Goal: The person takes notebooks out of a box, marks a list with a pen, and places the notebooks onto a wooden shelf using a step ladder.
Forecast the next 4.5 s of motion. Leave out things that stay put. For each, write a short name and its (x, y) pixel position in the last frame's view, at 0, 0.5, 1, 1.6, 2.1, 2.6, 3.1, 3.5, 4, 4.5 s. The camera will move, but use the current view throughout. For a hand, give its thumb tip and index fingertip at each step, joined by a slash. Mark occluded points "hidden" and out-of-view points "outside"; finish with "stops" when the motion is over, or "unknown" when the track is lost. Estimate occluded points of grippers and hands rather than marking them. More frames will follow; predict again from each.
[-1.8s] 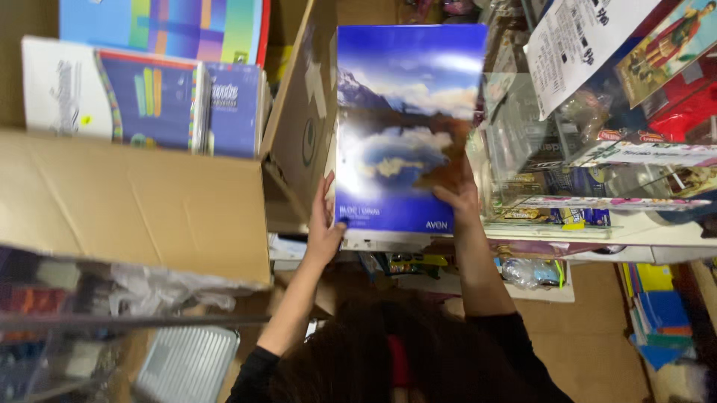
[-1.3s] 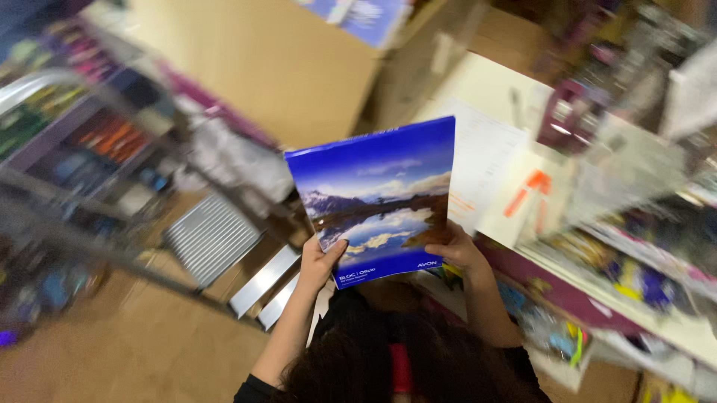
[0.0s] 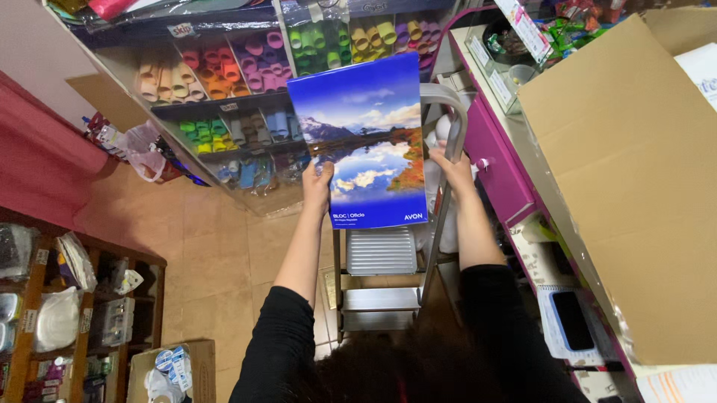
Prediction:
blue Avon notepads with mountain lake cover: (364, 143) (367, 157) (371, 253) outside outside outside outside hidden hidden hidden
metal step ladder: (381, 246) (380, 253) (378, 313) outside outside outside outside outside outside outside
left hand: (337, 158)/(336, 164) (337, 170)/(336, 173) (335, 255)/(334, 256) outside outside outside outside outside outside outside
right hand: (429, 152)/(444, 143) (437, 173)/(443, 166) (453, 268)/(465, 256) outside outside outside unknown

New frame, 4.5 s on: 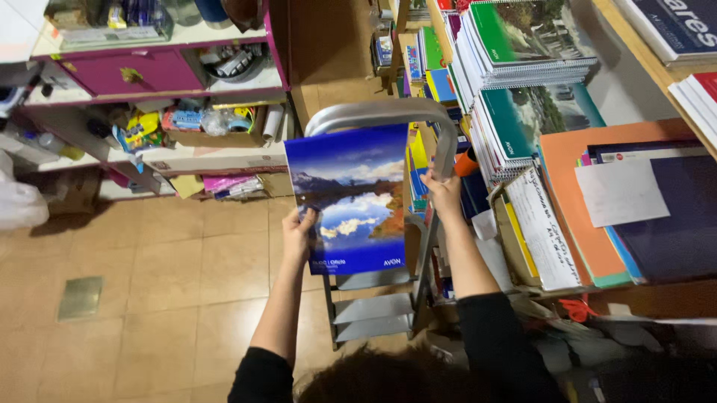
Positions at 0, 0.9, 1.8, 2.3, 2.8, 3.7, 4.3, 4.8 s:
blue Avon notepads with mountain lake cover: (351, 199) (245, 1) outside outside outside outside outside outside
metal step ladder: (372, 276) (378, 179) stops
left hand: (314, 209)/(315, 215) (222, 57)/(210, 62) outside outside outside outside (697, 71)/outside outside
right hand: (421, 175)/(431, 167) (413, 93)/(429, 82) (413, 92)/(423, 64) (413, 86)/(422, 50) outside outside outside outside

